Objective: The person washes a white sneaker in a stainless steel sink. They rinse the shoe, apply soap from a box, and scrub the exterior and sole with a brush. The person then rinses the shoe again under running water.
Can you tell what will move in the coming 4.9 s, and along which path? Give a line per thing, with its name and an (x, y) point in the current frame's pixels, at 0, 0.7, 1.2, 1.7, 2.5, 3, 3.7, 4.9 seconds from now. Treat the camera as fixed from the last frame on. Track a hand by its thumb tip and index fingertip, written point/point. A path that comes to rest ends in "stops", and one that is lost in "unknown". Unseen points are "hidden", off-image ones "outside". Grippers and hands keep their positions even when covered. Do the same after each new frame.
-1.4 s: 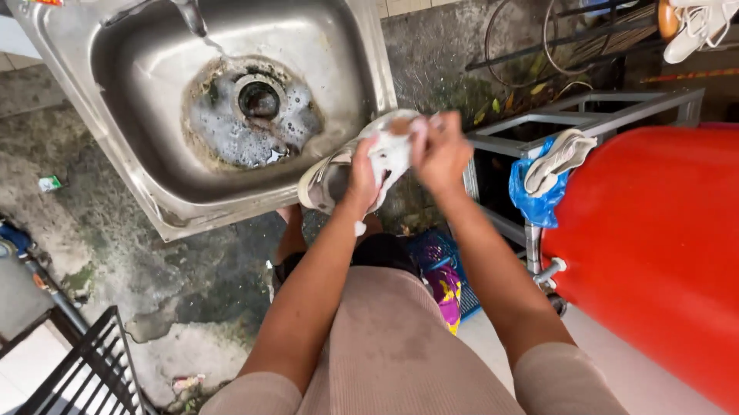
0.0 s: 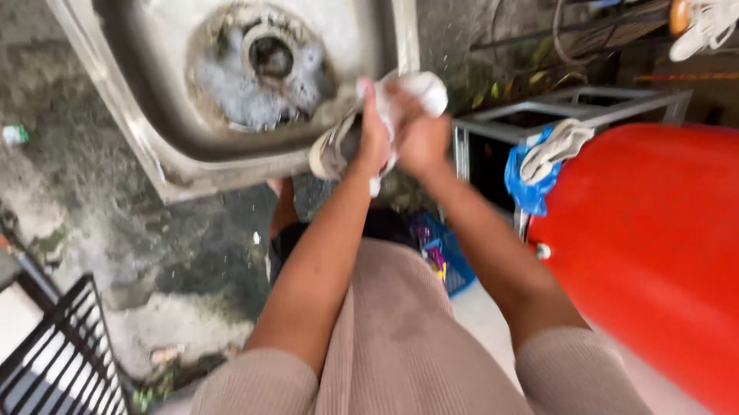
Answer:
white sneaker: (372, 127) (385, 121) (374, 120) (384, 118) (397, 115) (371, 120) (377, 113) (370, 116)
wooden scrub brush: (401, 101) (452, 79) (403, 113) (444, 87) (438, 87) (400, 96) (419, 91) (445, 86)
left hand: (370, 75)/(402, 71) (373, 78)/(407, 74) (364, 73)/(390, 72) (349, 85)/(377, 76) (380, 77)/(384, 74) (362, 71)/(384, 70) (344, 76)/(363, 88) (378, 114)/(374, 103)
right hand: (395, 110)/(400, 98) (443, 92)/(461, 73) (392, 129)/(398, 102) (428, 96)/(447, 75) (427, 95)/(441, 75) (401, 117)/(409, 96) (418, 100)/(429, 98) (446, 96)/(457, 73)

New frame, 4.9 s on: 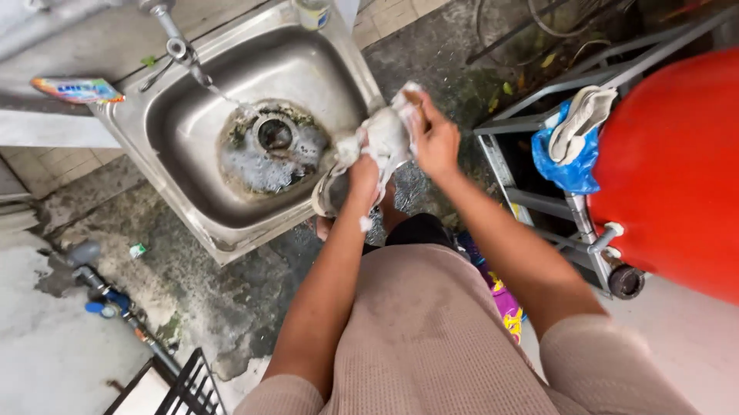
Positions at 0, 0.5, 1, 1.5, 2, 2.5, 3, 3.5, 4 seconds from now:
white sneaker: (364, 152) (358, 157) (356, 146) (362, 141) (360, 152) (350, 153) (348, 137) (347, 124) (335, 154)
wooden scrub brush: (411, 110) (416, 140) (389, 151) (388, 141) (392, 151) (404, 138) (370, 162) (390, 123) (356, 178)
left hand: (368, 148)/(366, 141) (366, 152)/(378, 147) (365, 150)/(379, 145) (383, 169)/(377, 174) (386, 155)/(398, 154) (359, 140)/(383, 130) (354, 136)/(379, 122) (339, 135)/(377, 116) (345, 143)/(377, 124)
right hand: (414, 117)/(418, 95) (414, 143)/(423, 122) (392, 155)/(395, 137) (401, 150)/(403, 129) (396, 163)/(391, 144) (400, 154)/(399, 126) (385, 161)/(375, 133) (381, 156)/(371, 131) (385, 163)/(369, 141)

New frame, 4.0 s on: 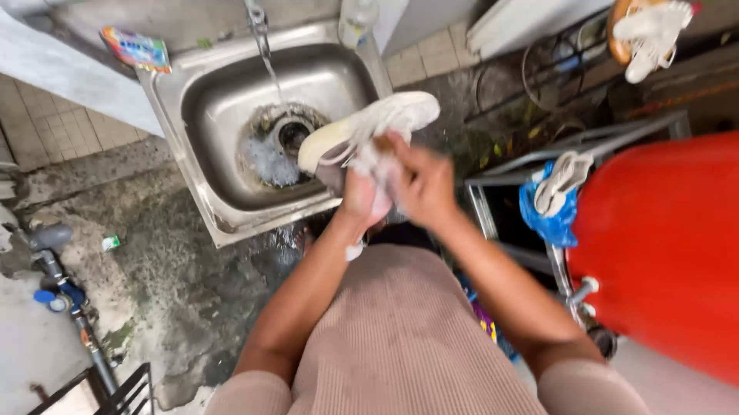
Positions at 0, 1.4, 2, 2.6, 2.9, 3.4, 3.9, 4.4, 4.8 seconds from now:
white sneaker: (364, 133) (385, 104) (364, 128) (364, 151) (369, 148) (369, 148) (358, 162) (372, 149) (377, 149)
wooden scrub brush: (385, 150) (454, 120) (490, 96) (489, 131) (520, 104) (543, 99) (469, 183) (523, 144) (546, 136)
left hand: (374, 124)/(406, 111) (395, 122)/(391, 115) (372, 173)/(383, 153) (409, 183)/(419, 155) (401, 185)/(410, 159) (359, 179)/(367, 157) (354, 186)/(363, 165) (352, 189)/(363, 170) (378, 182)/(392, 162)
right hand: (413, 139)/(401, 118) (425, 142)/(428, 108) (543, 91)/(469, 70) (479, 132)/(523, 108) (472, 129)/(523, 99) (493, 122)/(568, 65) (473, 172)/(536, 82) (480, 197)/(538, 92) (500, 155)/(569, 105)

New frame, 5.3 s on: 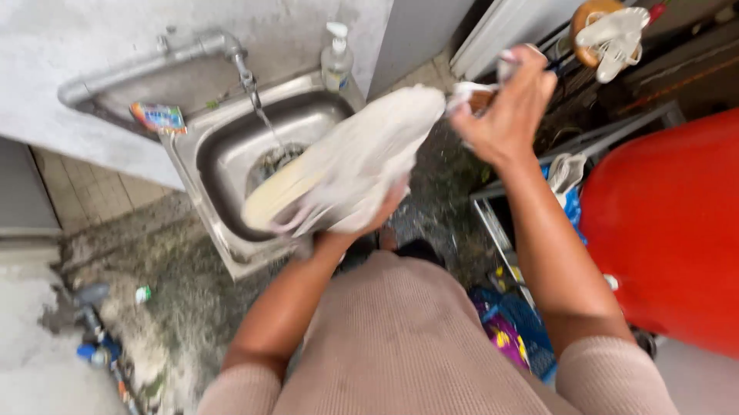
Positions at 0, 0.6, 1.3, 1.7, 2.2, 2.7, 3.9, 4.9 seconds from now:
white sneaker: (346, 167) (379, 149) (399, 177) (391, 205) (418, 195) (413, 191) (420, 158) (416, 154)
wooden scrub brush: (483, 97) (473, 164) (502, 151) (441, 157) (477, 104) (449, 159) (450, 192) (436, 189)
left hand: (373, 212)/(385, 194) (386, 162)/(391, 145) (379, 146)/(389, 141) (396, 135)/(435, 145) (402, 141)/(447, 158) (424, 131)/(450, 145) (411, 141)/(415, 143) (405, 147)/(416, 132)
right hand: (459, 118)/(497, 82) (511, 144)/(450, 149) (529, 134)/(480, 131) (419, 160)/(454, 140) (450, 129)/(476, 101) (433, 155)/(473, 110) (471, 162)/(440, 153) (429, 166)/(417, 162)

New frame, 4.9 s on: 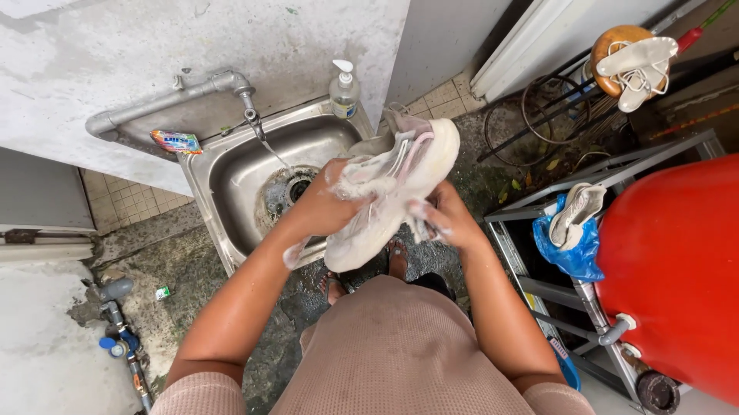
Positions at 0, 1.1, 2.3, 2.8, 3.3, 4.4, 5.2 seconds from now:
white sneaker: (393, 194) (356, 210) (381, 183) (390, 180) (397, 178) (393, 198) (409, 201)
wooden scrub brush: (425, 219) (455, 165) (420, 149) (412, 182) (428, 162) (445, 160) (459, 225)
left hand: (381, 186)/(394, 172) (354, 198)/(351, 184) (388, 185)/(389, 172) (393, 195)/(392, 167) (402, 189)/(401, 186) (402, 198)/(402, 189) (382, 205)/(393, 190)
right hand: (417, 198)/(408, 190) (448, 159)/(450, 148) (407, 175)/(408, 143) (403, 196)/(408, 157) (410, 194)/(409, 163) (422, 191)/(423, 159) (475, 191)/(449, 174)

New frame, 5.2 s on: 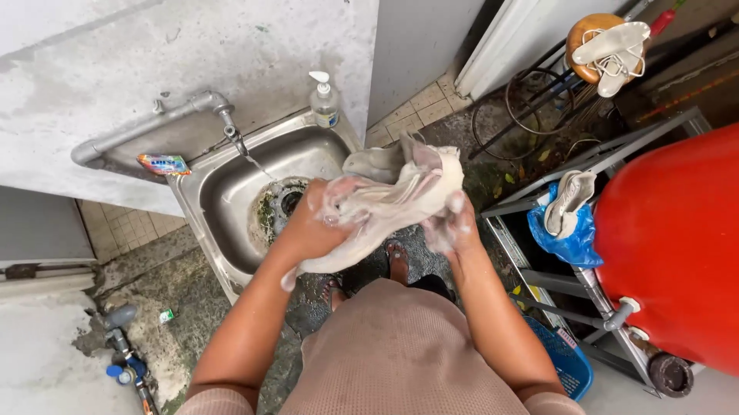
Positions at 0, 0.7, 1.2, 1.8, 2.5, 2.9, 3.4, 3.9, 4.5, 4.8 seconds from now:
white sneaker: (387, 205) (383, 209) (354, 234) (347, 240) (363, 212) (363, 216) (359, 208) (346, 216) (362, 203) (354, 219)
wooden scrub brush: (441, 225) (442, 183) (427, 196) (417, 194) (419, 185) (411, 198) (404, 114) (403, 181) (418, 112) (396, 182)
left hand: (360, 211)/(371, 195) (379, 214)/(384, 196) (356, 218)/(367, 196) (362, 236)/(368, 202) (385, 209)/(382, 191) (379, 205)/(376, 182) (373, 198)/(357, 160) (368, 210)/(351, 166) (364, 177)/(372, 146) (362, 172)/(376, 145)
right hand: (453, 190)/(427, 176) (450, 163)/(429, 144) (434, 227)/(413, 161) (409, 236)/(405, 158) (374, 221)/(391, 175) (375, 213)/(393, 164) (372, 183)/(388, 135) (378, 189)/(389, 139) (379, 173)/(394, 123) (388, 198)/(398, 140)

